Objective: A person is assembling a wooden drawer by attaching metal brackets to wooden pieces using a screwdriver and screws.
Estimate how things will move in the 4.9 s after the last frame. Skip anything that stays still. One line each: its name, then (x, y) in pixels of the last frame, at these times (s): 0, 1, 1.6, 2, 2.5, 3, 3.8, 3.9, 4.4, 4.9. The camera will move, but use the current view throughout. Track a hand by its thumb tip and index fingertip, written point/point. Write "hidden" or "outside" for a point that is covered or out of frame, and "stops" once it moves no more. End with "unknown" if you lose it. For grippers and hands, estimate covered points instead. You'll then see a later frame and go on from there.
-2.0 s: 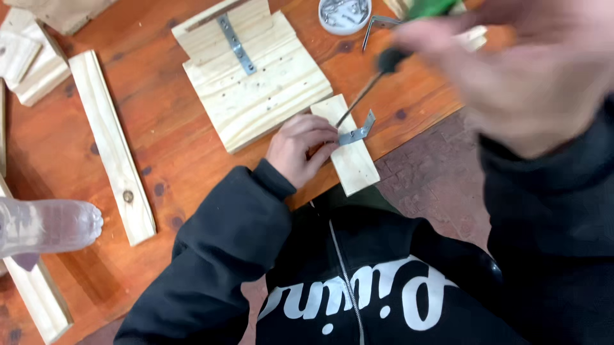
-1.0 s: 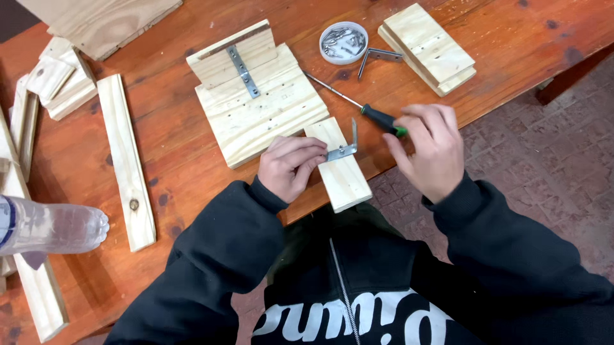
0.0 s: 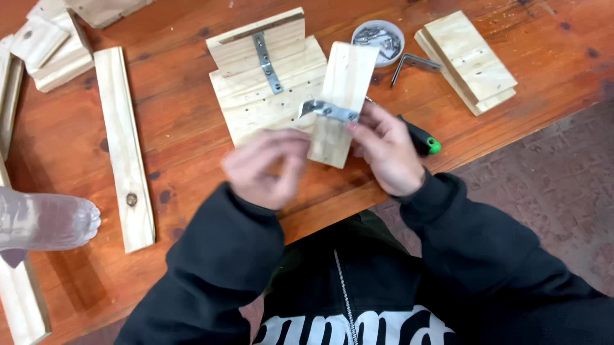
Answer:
small wooden side piece with metal bracket: (342, 103) (349, 116) (366, 114) (354, 121) (349, 118) (342, 115) (342, 114) (341, 114) (336, 110) (336, 110)
wooden drawer base with attached side wall: (273, 91) (268, 113) (293, 147) (294, 147) (291, 141) stops
left hand: (307, 146)/(313, 150) (295, 165)/(271, 127) (346, 219)/(306, 158) (364, 216)/(332, 164) (371, 206)/(331, 154) (367, 200)/(332, 153) (370, 210)/(332, 153) (368, 208)/(332, 154) (358, 197)/(332, 156) (368, 185)/(332, 141)
right hand: (345, 122)/(340, 105) (359, 118)/(355, 110) (366, 122)/(370, 98) (333, 135)/(336, 108) (332, 136)/(343, 127) (332, 125)/(340, 125) (334, 126)/(341, 124) (333, 127)/(341, 123) (388, 36)/(396, 27) (383, 60)/(374, 54)

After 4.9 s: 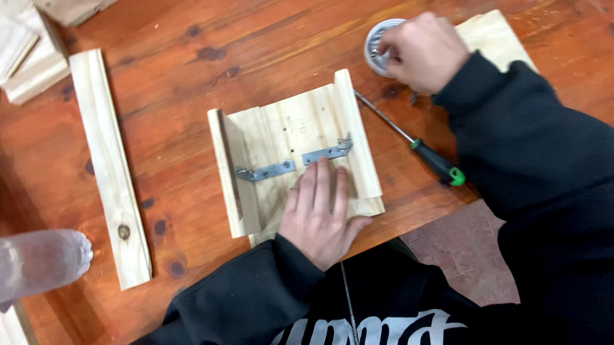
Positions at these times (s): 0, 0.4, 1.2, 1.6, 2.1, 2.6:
right hand: (396, 62)/(387, 55) (320, 142)/(317, 141) (338, 135)/(342, 143) (332, 131)/(340, 136) (334, 135)/(345, 141) (325, 132)/(332, 114)

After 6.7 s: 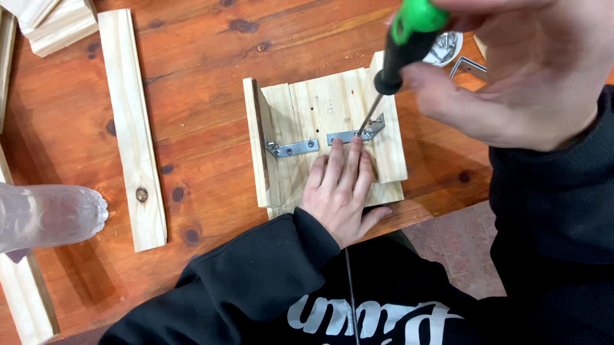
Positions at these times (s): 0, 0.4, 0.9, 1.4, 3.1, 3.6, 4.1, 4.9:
green and black screwdriver: (387, 83) (382, 89) (386, 96) (400, 86) (403, 93) (410, 88) (401, 88) (502, 55)
right hand: (410, 78)/outside (396, 82)/(440, 14) (385, 79)/(448, 19) (404, 60)/(483, 10) (402, 87)/(491, 18) (411, 74)/outside (386, 75)/(445, 18) (524, 39)/(581, 29)

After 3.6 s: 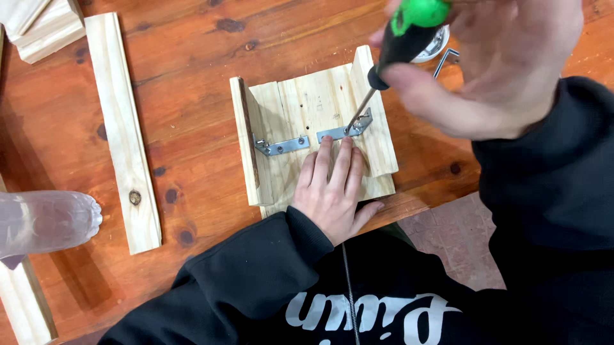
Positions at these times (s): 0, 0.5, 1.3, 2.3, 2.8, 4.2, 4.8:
green and black screwdriver: (379, 79) (376, 80) (480, 44) (416, 131) (404, 142) stops
right hand: (391, 66)/outside (366, 68)/(419, 9) (504, 27)/(559, 15) (411, 148)/(418, 138) (405, 41)/(397, 41) (403, 63)/(402, 59) (322, 122)/(326, 131)

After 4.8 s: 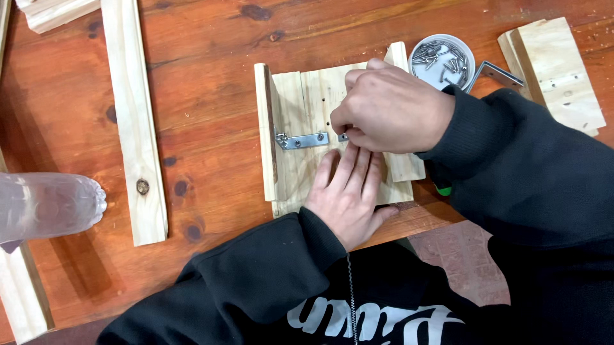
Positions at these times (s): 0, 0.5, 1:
left hand: (399, 208)/(377, 153) (410, 221)/(376, 153) (412, 225)/(377, 155)
right hand: (349, 125)/(351, 135) (352, 124)/(352, 135) (339, 135)/(366, 130)

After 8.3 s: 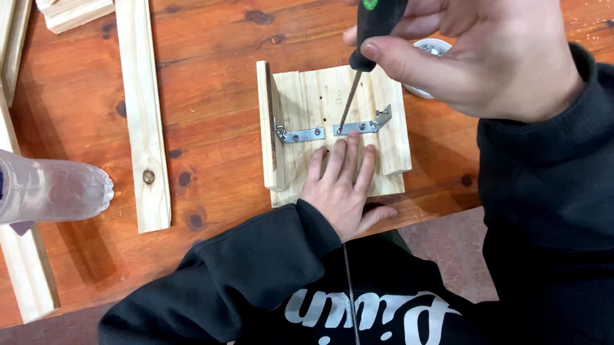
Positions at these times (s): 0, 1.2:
green and black screwdriver: (362, 63) (435, 57)
left hand: (399, 210)/(369, 146) (386, 195)/(368, 149)
right hand: (375, 53)/(373, 5) (435, 54)/(488, 29)

